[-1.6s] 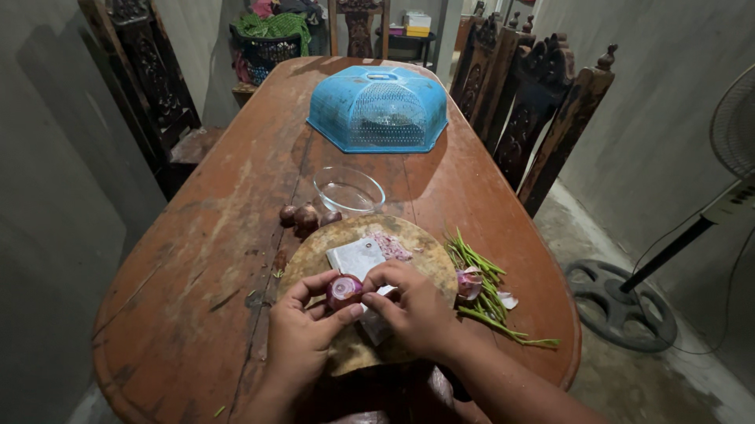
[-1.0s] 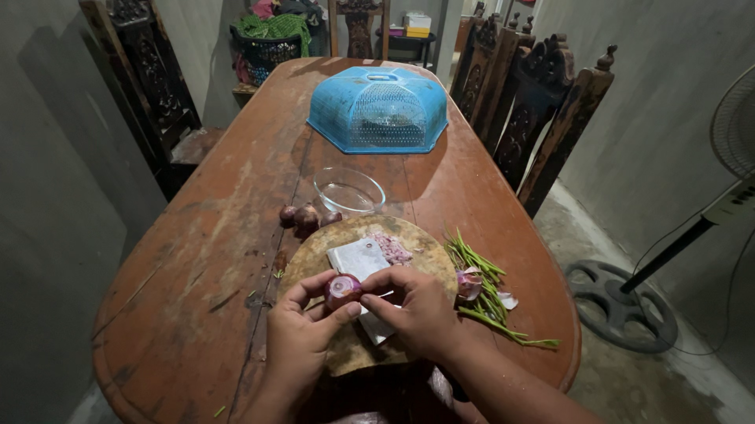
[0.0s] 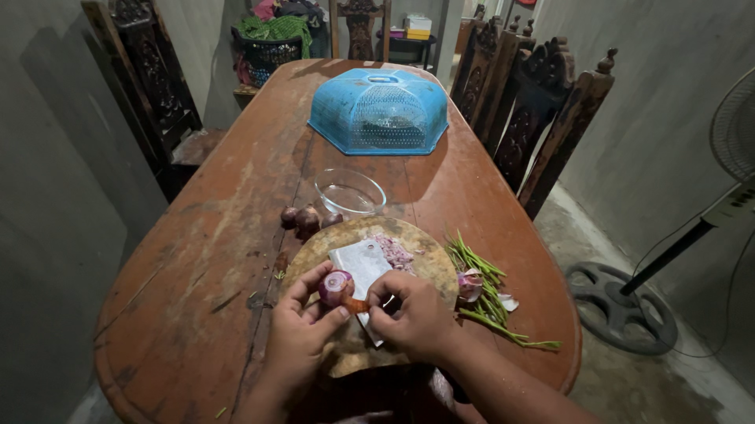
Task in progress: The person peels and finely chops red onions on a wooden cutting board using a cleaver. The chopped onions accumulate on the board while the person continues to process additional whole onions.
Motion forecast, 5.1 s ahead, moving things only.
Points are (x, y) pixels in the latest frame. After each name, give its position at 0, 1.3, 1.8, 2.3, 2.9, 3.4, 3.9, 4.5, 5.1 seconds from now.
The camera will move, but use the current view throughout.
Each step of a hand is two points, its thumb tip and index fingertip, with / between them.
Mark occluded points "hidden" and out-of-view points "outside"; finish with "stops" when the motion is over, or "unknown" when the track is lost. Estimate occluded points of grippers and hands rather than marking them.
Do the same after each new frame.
small red onion: (336, 287) (344, 299) (345, 301) (349, 298) (337, 282) (348, 291) (353, 296) stops
cleaver with black handle: (366, 273) (366, 273) (366, 273) (366, 273) (382, 278) (390, 238) stops
dry reddish onion skin: hidden hidden (392, 277) (442, 264) (495, 249) stops
left hand: (345, 310)/(331, 267) (355, 321)/(340, 269) (357, 316)/(355, 278) (361, 316)/(347, 268) (339, 300)/(336, 263) (351, 314)/(341, 268) (355, 311)/(355, 279) (353, 309)/(352, 276) (356, 310)/(357, 281)
right hand: (376, 309)/(377, 306) (363, 299)/(359, 283) (398, 272)/(394, 268) (444, 271)/(450, 262) (403, 293)/(405, 275) (384, 288)/(393, 250) (382, 295)/(394, 250) (377, 295)/(392, 251) (372, 298)/(388, 251)

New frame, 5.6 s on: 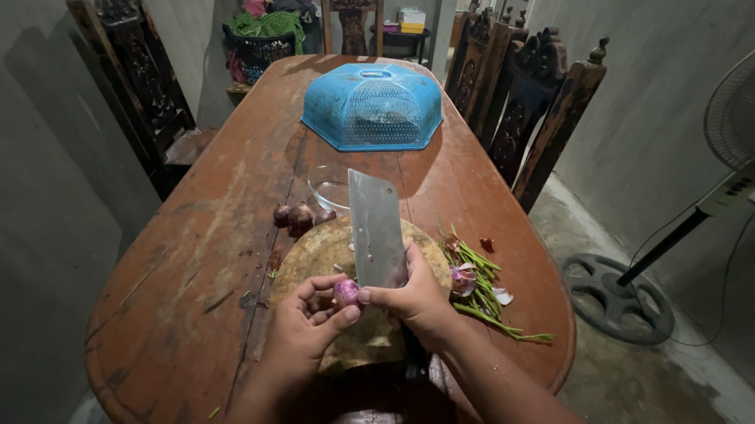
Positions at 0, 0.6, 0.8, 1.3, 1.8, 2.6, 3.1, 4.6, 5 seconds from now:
small red onion: (347, 294) (344, 291) (334, 287) (329, 287) (341, 290) (350, 298) (349, 303) (284, 267) (263, 265)
cleaver with black handle: (376, 237) (387, 234) (387, 233) (378, 243) (390, 236) (382, 240) (376, 241) (337, 304) (363, 335)
purple onion peel strip: hidden hidden (358, 297) (361, 304) (484, 307) stops
left hand: (353, 310)/(346, 281) (348, 315)/(340, 270) (336, 310)/(331, 278) (327, 308)/(322, 274) (338, 305)/(345, 273) (350, 308)/(361, 298) (348, 301)/(363, 298) (284, 283)/(275, 261) (263, 279)/(250, 257)
right hand: (360, 292)/(381, 245) (369, 286)/(386, 248) (370, 285)/(385, 249) (380, 279)/(386, 253) (378, 287)/(390, 248) (366, 298)/(384, 244) (365, 298)/(382, 245) (364, 319)/(366, 278) (292, 330)/(290, 314)

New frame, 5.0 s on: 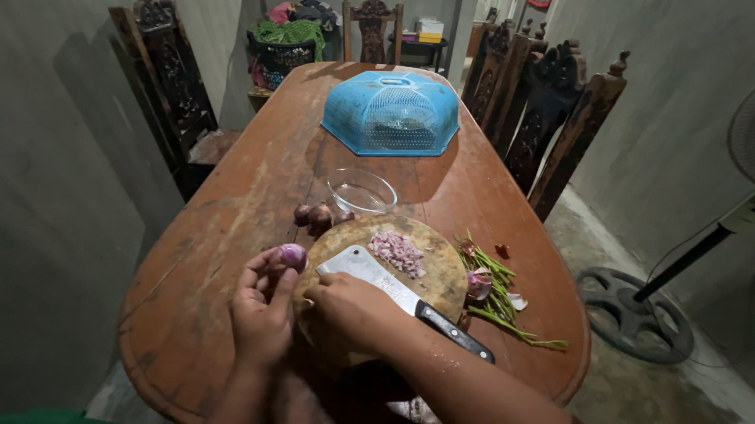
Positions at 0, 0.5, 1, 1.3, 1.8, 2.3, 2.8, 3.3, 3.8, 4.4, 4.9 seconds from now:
small red onion: (290, 258) (332, 259) (378, 281) (377, 286) (377, 290) (373, 287) (356, 273) (360, 275) (364, 284) (367, 290) (369, 289)
purple onion outer layer: hidden hidden hidden hidden hidden (386, 284) (443, 241) hidden hidden hidden hidden
left hand: (291, 271)/(278, 250) (336, 273)/(321, 242) (383, 298)/(378, 269) (384, 302)/(380, 275) (377, 304)/(375, 283) (368, 290)/(372, 286) (360, 287)/(351, 257) (366, 294)/(359, 262) (368, 284)/(368, 276) (371, 296)/(371, 281) (372, 294)/(373, 281)
right hand: (316, 320)/(314, 306) (461, 242)/(456, 233) (387, 291)/(382, 263) (389, 294)/(383, 267) (389, 310)/(388, 284) (387, 308)/(387, 287) (435, 255)/(443, 253) (397, 273)/(396, 256) (369, 291)/(368, 276) (372, 296)/(373, 279) (372, 295)/(372, 282)

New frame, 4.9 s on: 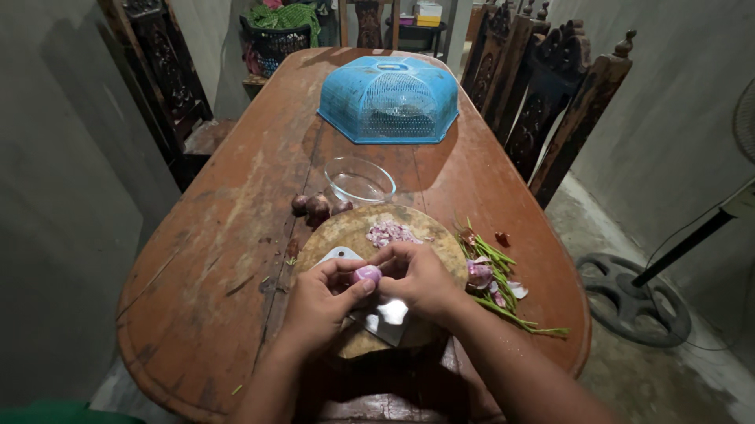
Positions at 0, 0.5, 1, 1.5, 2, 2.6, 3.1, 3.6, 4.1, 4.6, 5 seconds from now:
small red onion: (367, 277) (365, 277) (355, 273) (359, 270) (361, 275) (361, 268) (366, 269) (360, 263) (362, 273) (365, 273) (351, 263)
thin pale onion peel: hidden (382, 267) (386, 255) (387, 265) (388, 270) (395, 270) (392, 261) (394, 252) (390, 266) (392, 260) (472, 261)
left hand: (370, 282)/(370, 269) (366, 277)/(370, 268) (365, 272)/(353, 255) (367, 273)/(361, 254) (369, 278)/(372, 263) (370, 277)/(364, 250) (362, 275)/(372, 253) (365, 273)/(360, 246) (369, 280)/(366, 259) (369, 280)/(371, 254) (354, 269)/(351, 245)
right hand: (369, 283)/(369, 270) (378, 275)/(370, 270) (382, 258)/(378, 262) (372, 277)/(366, 260) (372, 280)/(374, 266) (375, 278)/(365, 255) (383, 267)/(375, 257) (384, 255)/(370, 237) (376, 273)/(366, 262) (382, 264)/(376, 259) (470, 246)/(469, 241)

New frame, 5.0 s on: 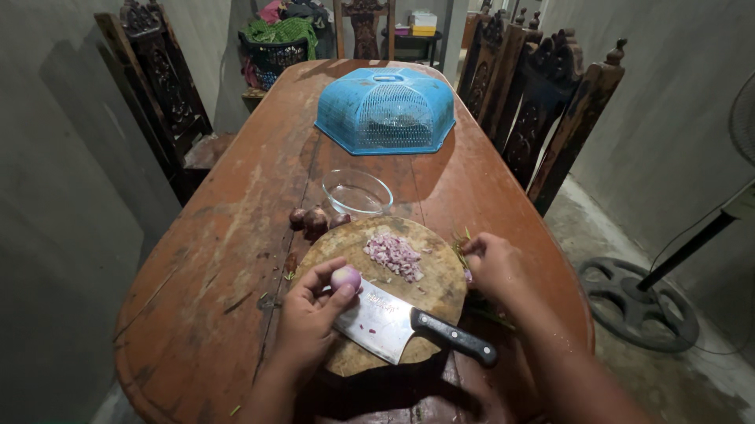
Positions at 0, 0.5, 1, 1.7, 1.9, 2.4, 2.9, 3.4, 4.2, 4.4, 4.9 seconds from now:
small red onion: (346, 280) (354, 285) (339, 300) (274, 274) (293, 277) (350, 298) (350, 290) (347, 295) (345, 291) stops
cleaver with black handle: (380, 320) (376, 321) (379, 271) (356, 303) (366, 293) (383, 282) (380, 279) (382, 299) (346, 269) (338, 265) (338, 262)
left hand: (349, 286)/(345, 262) (359, 300)/(344, 270) (345, 310)/(332, 284) (281, 280)/(258, 264) (301, 287)/(280, 265) (354, 314)/(349, 298) (350, 302)/(350, 289) (351, 303)/(348, 290) (341, 299)/(339, 289) (339, 298)/(338, 286) (349, 304)/(342, 275)
right hand: (467, 259)/(465, 252) (388, 338)/(400, 303) (416, 283)/(423, 265) (409, 320)/(408, 303) (418, 308)/(410, 302) (423, 294)/(424, 276) (420, 299)/(420, 264) (423, 332)/(432, 313) (404, 304)/(400, 285) (404, 305)/(394, 284) (360, 291)/(377, 281)

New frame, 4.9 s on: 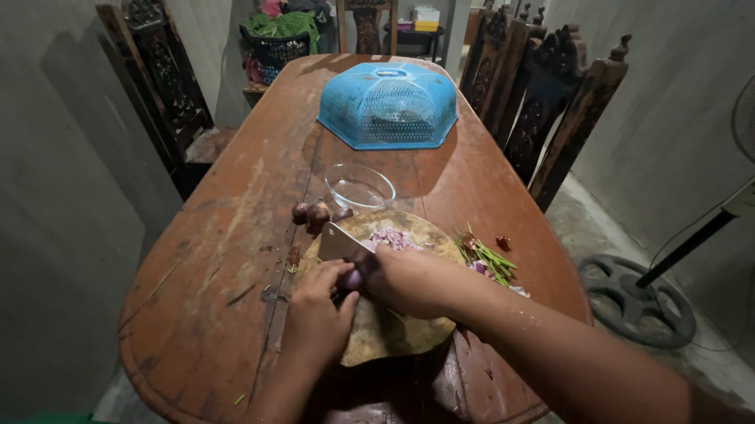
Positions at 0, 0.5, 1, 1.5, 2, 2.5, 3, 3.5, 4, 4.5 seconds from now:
small red onion: (352, 279) (346, 304) (351, 303) (351, 300) (353, 299) (353, 305) (352, 299) (352, 303) (350, 300) (348, 298)
cleaver with black handle: (349, 251) (391, 282) (397, 298) (384, 292) (393, 288) (377, 289) (380, 281) (381, 289) (348, 277) (374, 282)
left hand: (355, 295)/(349, 267) (354, 307)/(344, 288) (349, 309)/(350, 291) (351, 309)/(351, 292) (350, 309)/(345, 288) (348, 311)/(346, 295) (349, 311)/(345, 294) (347, 311)/(343, 295) stops
right hand: (366, 281)/(383, 272) (425, 307)/(420, 290) (429, 330)/(439, 313) (414, 319)/(429, 310) (422, 317)/(429, 295) (411, 318)/(416, 303) (425, 309)/(416, 286) (413, 326)/(425, 308) (370, 305)/(382, 296) (413, 309)/(414, 289)

